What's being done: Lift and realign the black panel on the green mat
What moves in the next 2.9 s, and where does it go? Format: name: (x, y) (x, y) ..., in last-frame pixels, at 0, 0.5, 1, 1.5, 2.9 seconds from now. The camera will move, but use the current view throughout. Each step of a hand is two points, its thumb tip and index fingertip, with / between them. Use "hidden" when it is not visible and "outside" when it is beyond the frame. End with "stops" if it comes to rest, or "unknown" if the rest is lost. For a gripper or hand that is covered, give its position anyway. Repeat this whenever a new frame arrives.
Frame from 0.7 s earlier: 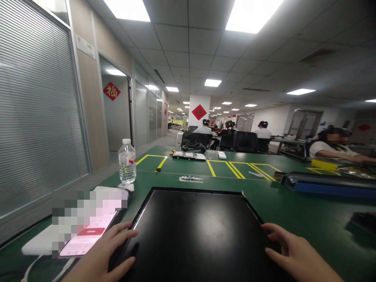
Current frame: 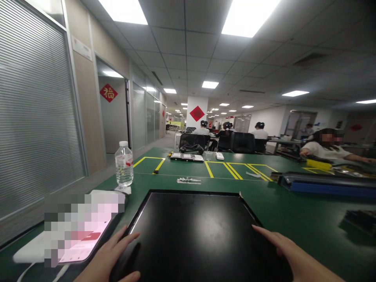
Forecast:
left hand: (130, 266)/(134, 235) (111, 255)/(131, 234) (103, 265)/(128, 245) (102, 267)/(124, 255) (121, 238)/(129, 223)
right hand: outside/(256, 227) outside/(257, 229) outside/(259, 229) (282, 279)/(256, 230) (273, 241)/(260, 232)

